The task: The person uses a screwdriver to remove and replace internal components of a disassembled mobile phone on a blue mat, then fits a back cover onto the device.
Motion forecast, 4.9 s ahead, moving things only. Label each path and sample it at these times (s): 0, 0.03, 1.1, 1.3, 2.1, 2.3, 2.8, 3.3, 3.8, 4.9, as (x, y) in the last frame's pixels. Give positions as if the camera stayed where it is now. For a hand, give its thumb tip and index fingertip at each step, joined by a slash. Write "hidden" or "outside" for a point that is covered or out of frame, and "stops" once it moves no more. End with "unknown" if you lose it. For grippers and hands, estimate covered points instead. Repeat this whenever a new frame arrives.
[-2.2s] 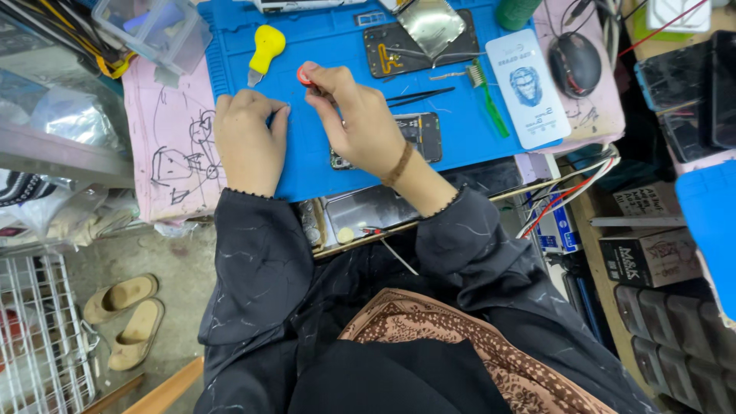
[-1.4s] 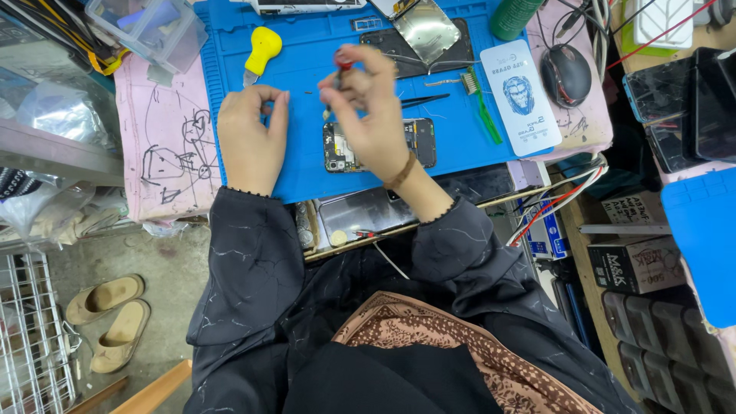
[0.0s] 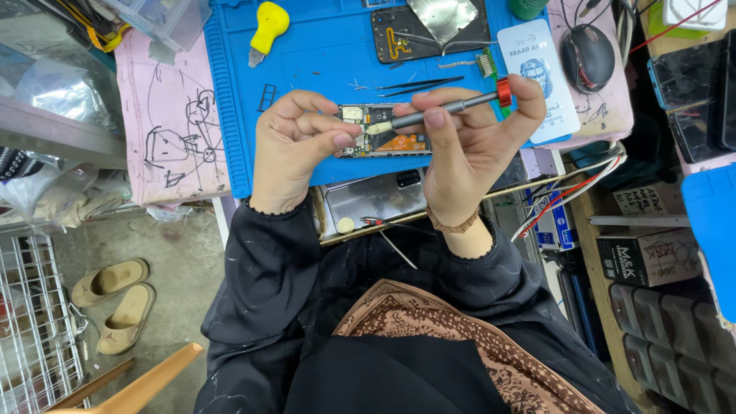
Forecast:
red-capped precision screwdriver: (443, 109) (442, 111) (430, 105) (429, 103) (509, 81) (502, 83) (487, 81) (496, 85) (491, 88) (479, 94)
left hand: (347, 133)/(334, 108) (347, 134)/(335, 108) (365, 126)/(346, 121) (367, 124)/(348, 115) (398, 158)/(396, 125) (425, 184)/(432, 133) (423, 176)/(446, 137) (421, 174)/(444, 137) (422, 175)/(445, 136) (407, 149)/(403, 122)
right hand: (439, 109)/(503, 77) (441, 110)/(505, 78) (418, 109)/(481, 82) (420, 107)/(480, 79) (496, 83)/(556, 52) (493, 89)/(544, 55) (477, 91)/(521, 53) (488, 92)/(533, 57) (481, 96)/(523, 60) (466, 90)/(504, 62)

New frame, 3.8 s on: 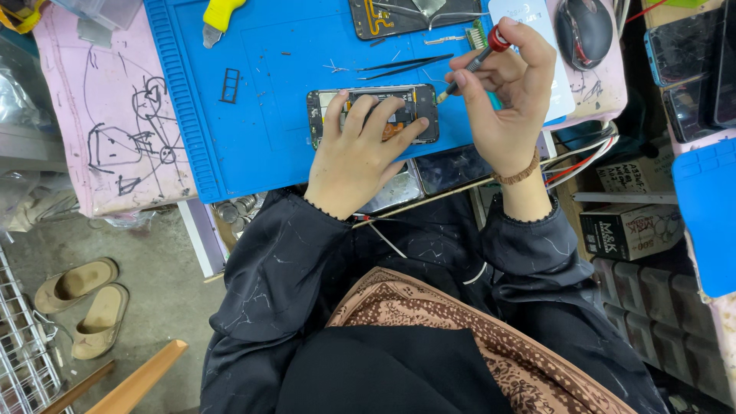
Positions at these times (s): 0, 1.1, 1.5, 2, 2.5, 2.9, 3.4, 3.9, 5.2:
red-capped precision screwdriver: (471, 67) (458, 74) (459, 77) (458, 65) (454, 68) (453, 66) (463, 70) (450, 85) (425, 123)
left hand: (401, 162)/(424, 121) (383, 137)/(376, 109) (246, 109)/(245, 98) (255, 108)/(251, 107) (257, 81)/(256, 74) (263, 80)/(259, 79) (255, 70)/(248, 73) (299, 109)/(286, 112) (352, 144)/(347, 144)
right hand: (461, 76)/(505, 34) (444, 69)/(485, 37) (441, 75)/(489, 38) (448, 73)/(489, 32) (452, 81)/(482, 40) (446, 72)/(478, 38) (453, 82)/(498, 42) (440, 92)/(520, 41) (404, 133)/(492, 96)

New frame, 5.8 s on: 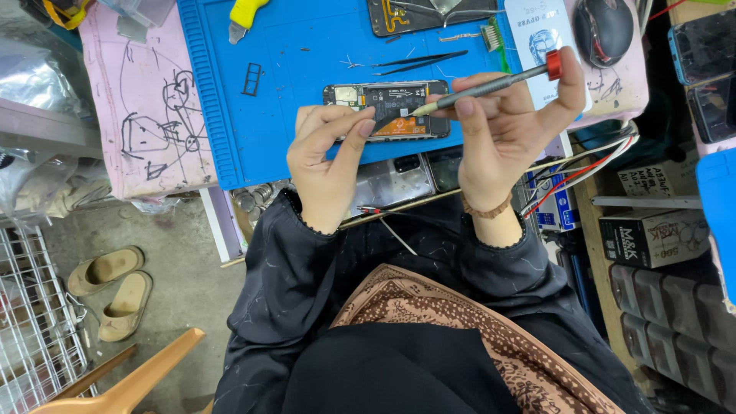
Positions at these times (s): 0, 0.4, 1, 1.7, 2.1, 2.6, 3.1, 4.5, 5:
red-capped precision screwdriver: (483, 89) (514, 77) (505, 78) (479, 87) (474, 84) (480, 71) (475, 69) (481, 84) (486, 82)
left hand: (375, 126)/(371, 110) (430, 152)/(435, 120) (413, 146)/(441, 125) (415, 146)/(440, 124) (414, 147)/(441, 121) (418, 146)/(440, 123) (399, 141)/(394, 109) (245, 86)/(243, 76) (266, 92)/(263, 85)
right hand: (465, 101)/(561, 63) (494, 91)/(576, 48) (490, 91)/(564, 48) (473, 102)/(522, 55) (481, 89)/(508, 55) (448, 84)/(492, 43) (474, 82)/(503, 39) (476, 94)/(515, 61) (478, 87)/(521, 56)

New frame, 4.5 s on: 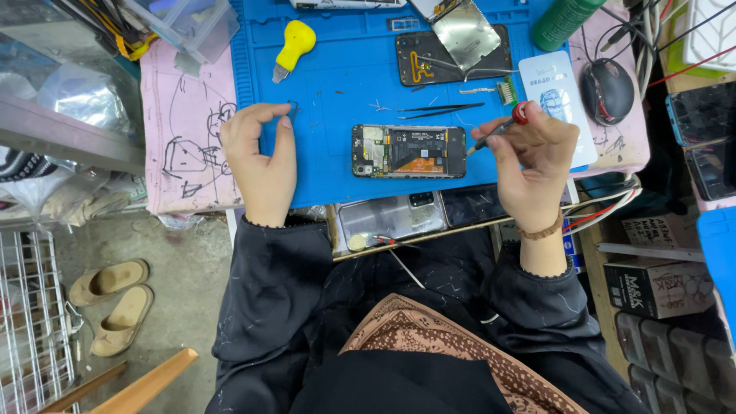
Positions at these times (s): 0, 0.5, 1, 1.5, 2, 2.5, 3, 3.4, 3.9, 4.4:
red-capped precision screwdriver: (495, 132) (498, 132) (494, 137) (535, 143) (537, 145) (520, 113) (491, 130) (499, 111) (486, 120) (494, 124)
left hand: (285, 122)/(285, 113) (302, 128)/(300, 121) (311, 126)/(310, 122) (316, 130)/(311, 131) (318, 128)/(314, 128) (324, 126)/(318, 125) (309, 96)/(318, 99) (319, 105)/(311, 122) (330, 115)/(321, 123) (332, 115)/(321, 124)
right hand: (491, 141)/(527, 116) (492, 135)/(533, 112) (490, 145)/(531, 119) (525, 148)/(587, 122) (530, 149)/(591, 123) (516, 130)/(532, 93) (495, 134)/(489, 120) (498, 118)/(494, 103) (485, 126)/(481, 110) (499, 70)/(497, 64)

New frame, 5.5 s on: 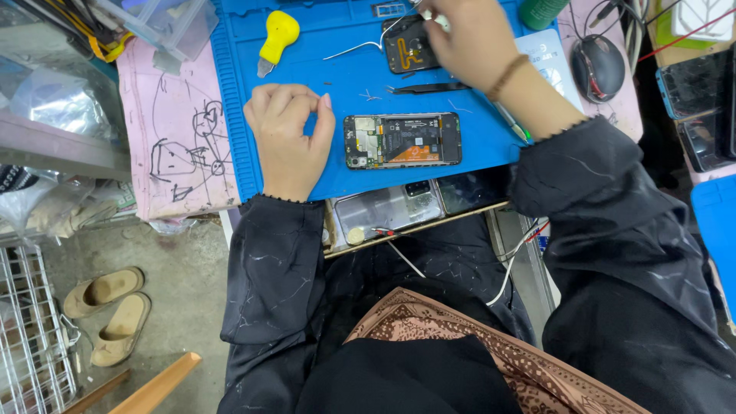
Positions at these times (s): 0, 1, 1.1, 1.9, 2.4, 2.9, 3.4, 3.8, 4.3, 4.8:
black phone back cover: (423, 44) (423, 44) (423, 44) (423, 44) (441, 40) (448, 40) (449, 49) (445, 50) (449, 15) (406, 105)
silver foil sheet: (435, 16) (448, 13) (448, 12) outside outside hidden hidden hidden hidden hidden
left hand: (328, 101)/(320, 113) (329, 100)/(319, 114) (329, 100)/(319, 114) (327, 101)/(318, 114) (327, 102)/(319, 113) (329, 100)/(319, 116) (328, 101)/(318, 116) (328, 102)/(318, 117) (327, 105)/(322, 107) (352, 120)/(346, 97)
right hand: (435, 26)/(433, 14) (454, 44)/(470, 5) (453, 47)/(469, 5) unknown

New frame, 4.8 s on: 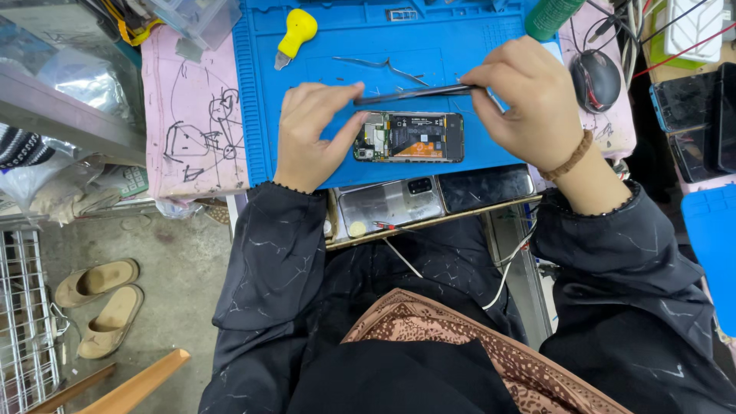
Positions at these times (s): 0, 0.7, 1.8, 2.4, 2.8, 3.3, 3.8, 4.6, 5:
left hand: (360, 115)/(357, 91) (349, 105)/(349, 90) (357, 113)/(357, 97) (361, 116)/(361, 101) stops
right hand: (481, 86)/(476, 83) (420, 129)/(411, 105) (392, 115)/(392, 107) (396, 127)/(389, 120) (402, 122)/(399, 114) (398, 125)/(392, 117) (390, 121)/(392, 115) (390, 124)/(392, 117) (400, 126)/(385, 115)

